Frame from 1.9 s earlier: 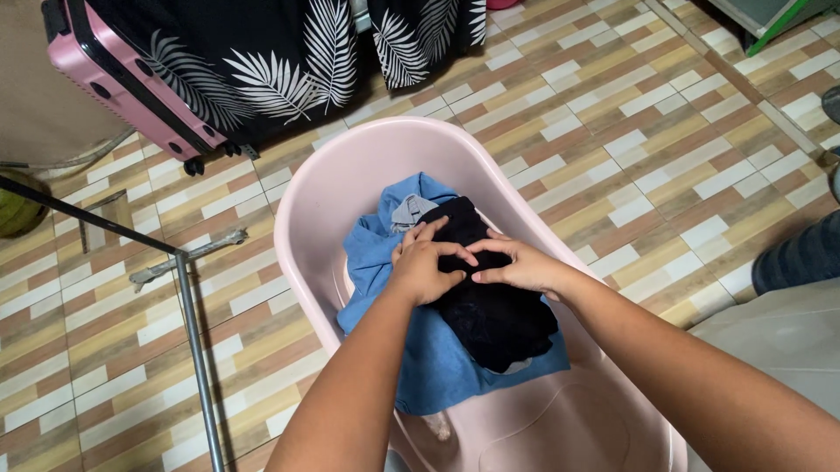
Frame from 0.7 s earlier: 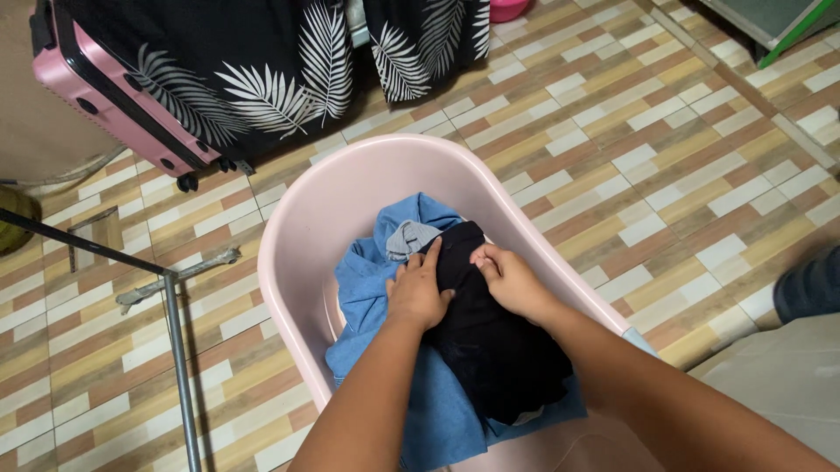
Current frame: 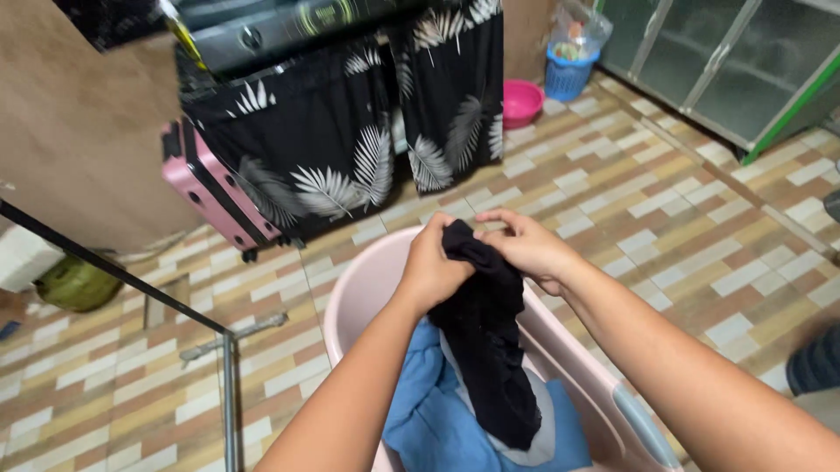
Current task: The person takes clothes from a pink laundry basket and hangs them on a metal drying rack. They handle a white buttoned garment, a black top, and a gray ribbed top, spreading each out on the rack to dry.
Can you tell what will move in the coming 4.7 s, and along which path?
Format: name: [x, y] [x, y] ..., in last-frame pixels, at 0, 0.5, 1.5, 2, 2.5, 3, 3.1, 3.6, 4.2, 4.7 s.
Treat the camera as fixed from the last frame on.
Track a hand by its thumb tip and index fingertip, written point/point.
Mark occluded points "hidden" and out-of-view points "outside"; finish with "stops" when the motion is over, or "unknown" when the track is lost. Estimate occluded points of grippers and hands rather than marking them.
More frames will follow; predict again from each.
black top: [486, 334] [458, 235] outside outside hidden hidden hidden hidden hidden hidden
left hand: [473, 265]/[460, 236] [449, 105]/[455, 60] unknown
right hand: [485, 236]/[481, 219] [474, 44]/[468, 43] outside outside unknown

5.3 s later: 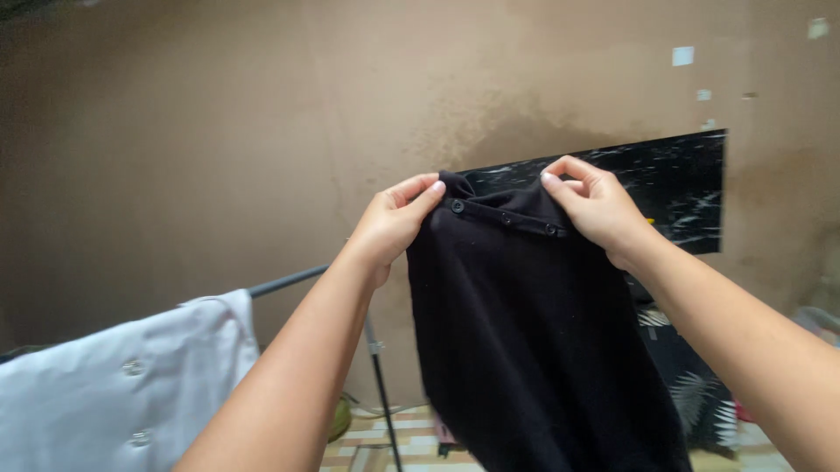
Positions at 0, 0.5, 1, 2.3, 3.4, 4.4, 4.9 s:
black top: [532, 328] [598, 373] [597, 365] [642, 432] [616, 417] [619, 440] [615, 413]
left hand: [437, 187]/[442, 176] [575, 232]/[553, 197] [548, 192]/[547, 171] [677, 337]/[675, 305] [556, 296]/[560, 275] [596, 286]/[632, 271] [559, 269]/[576, 265]
right hand: [548, 180]/[543, 181] [593, 208]/[588, 209] [637, 394]/[644, 388] [685, 332]/[658, 298] [686, 313]/[663, 292] [628, 323]/[631, 282] [645, 338]/[639, 324]

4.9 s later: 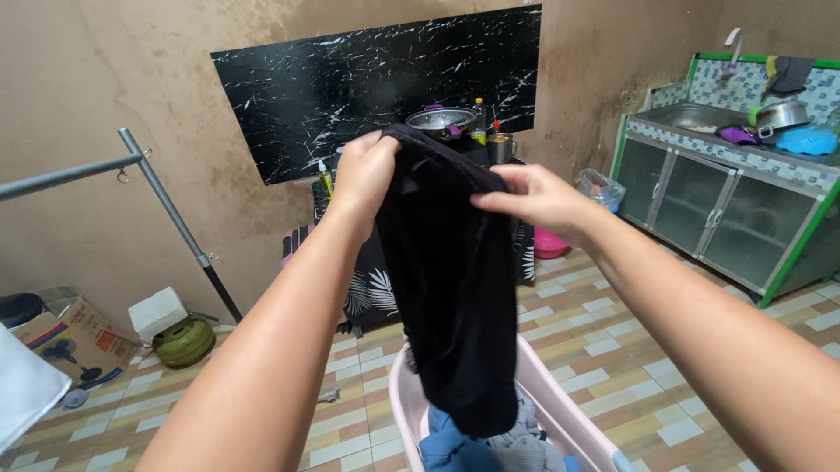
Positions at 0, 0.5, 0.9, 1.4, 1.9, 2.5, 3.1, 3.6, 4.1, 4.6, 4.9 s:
black top: [454, 282] [463, 299] [475, 285] [496, 261] [473, 271] [515, 237] [484, 290] [487, 227] [486, 237] [480, 265] [475, 260]
left hand: [394, 147]/[412, 143] [424, 159]/[430, 163] [433, 160]/[428, 166] [440, 162]/[449, 186] [429, 120]/[445, 135] [476, 269]/[467, 278] [475, 124]/[492, 144] [400, 235]/[394, 205] [361, 191]/[362, 185] [328, 204]/[326, 197] [314, 183]/[312, 180]
right hand: [476, 208]/[471, 195] [477, 157]/[477, 172] [469, 168]/[467, 132] [481, 138]/[492, 104] [455, 200]/[459, 133] [502, 119]/[504, 107] [496, 217]/[492, 170] [514, 134]/[525, 109] [539, 132]/[546, 113] [579, 191]/[581, 186] [576, 145]/[609, 161]

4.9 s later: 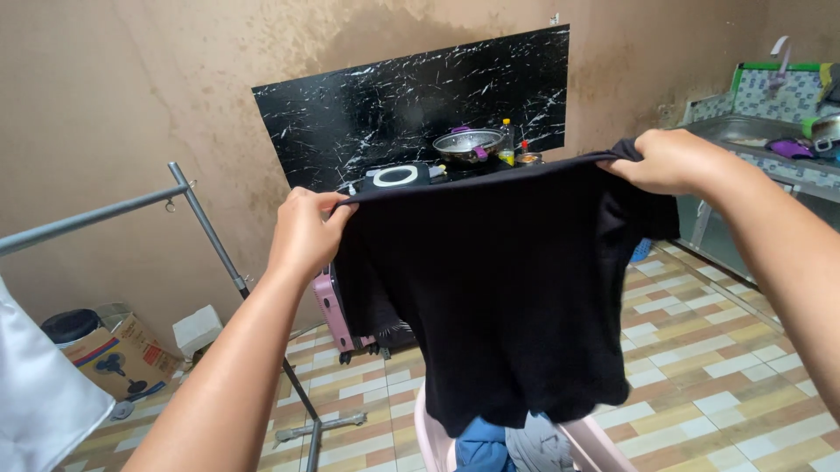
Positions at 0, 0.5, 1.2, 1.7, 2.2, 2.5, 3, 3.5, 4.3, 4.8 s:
black top: [505, 282] [439, 268] [253, 281] [126, 299] [37, 308] [13, 284] outside [31, 252] [25, 244] [23, 234]
left hand: [349, 208]/[347, 204] [287, 193]/[264, 210] outside outside outside outside outside outside outside outside
right hand: [609, 165]/[645, 180] [561, 120]/[534, 138] [389, 105]/[371, 106] [277, 102]/[253, 98] [182, 103]/[163, 98] [152, 97]/[138, 96] [116, 84]/[101, 85] [126, 100]/[112, 103] [118, 117]/[106, 120] [78, 112]/[72, 131]

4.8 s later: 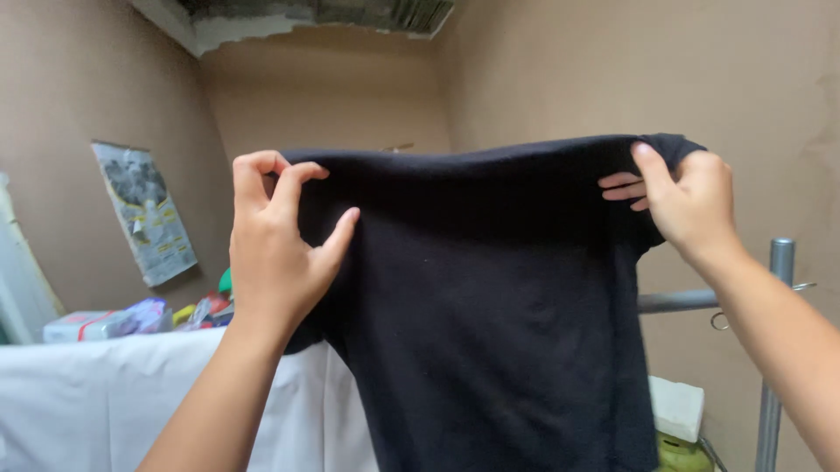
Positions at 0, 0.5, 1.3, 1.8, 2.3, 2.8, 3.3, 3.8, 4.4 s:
black top: [492, 302] [488, 316] [486, 374] [478, 388] [504, 382] [517, 383] stops
left hand: [346, 215]/[317, 177] [363, 249]/[349, 223] [369, 312]/[357, 307] [357, 304]/[343, 309] [374, 338]/[383, 298] [361, 283]/[374, 291] [367, 309]/[366, 304] [381, 309]/[364, 323] [356, 303]/[363, 306]
right hand: [642, 151]/[623, 173] [577, 189]/[569, 217] [543, 265]/[554, 291] [525, 290]/[550, 309] [550, 269]/[557, 292] [569, 275]/[586, 298] [560, 285]/[571, 303] [560, 270]/[581, 297] [589, 288]/[578, 310]

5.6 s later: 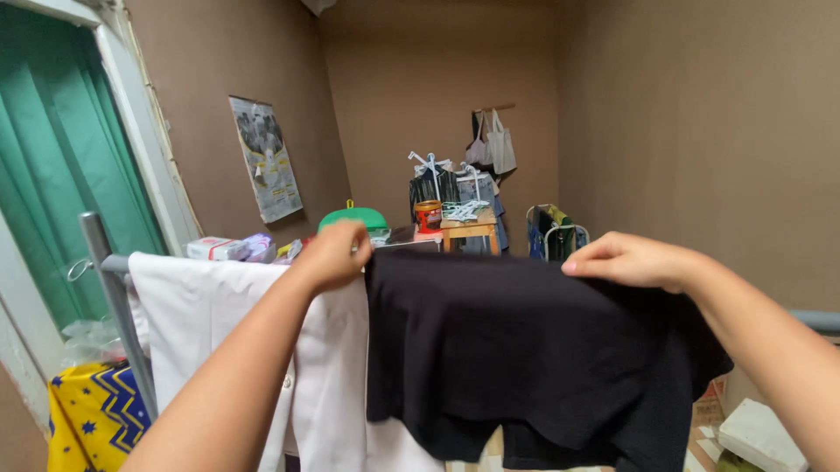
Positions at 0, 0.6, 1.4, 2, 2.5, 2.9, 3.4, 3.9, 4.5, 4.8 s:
black top: [532, 351] [558, 359] [576, 363] [614, 353] stops
white buttoned garment: [256, 361] [256, 361] [256, 361] [321, 365] [315, 361] [314, 364] [309, 369] [266, 370] [231, 376] [260, 368]
left hand: [365, 250]/[358, 253] [403, 269]/[404, 266] [417, 275]/[415, 276] [324, 259]/[325, 259] [308, 250]/[318, 253] [311, 249]/[321, 252] [298, 253]/[307, 247] [280, 248]/[293, 251] [266, 247]/[277, 254] [287, 225]/[287, 236]
right hand: [574, 268]/[566, 286] [585, 283]/[570, 296] [606, 256]/[601, 287] [491, 273]/[486, 274] [474, 271]/[481, 268] [469, 270]/[477, 263] [450, 265]/[458, 267] [469, 245]/[471, 240] [436, 255]/[442, 257] [454, 251]/[456, 251]

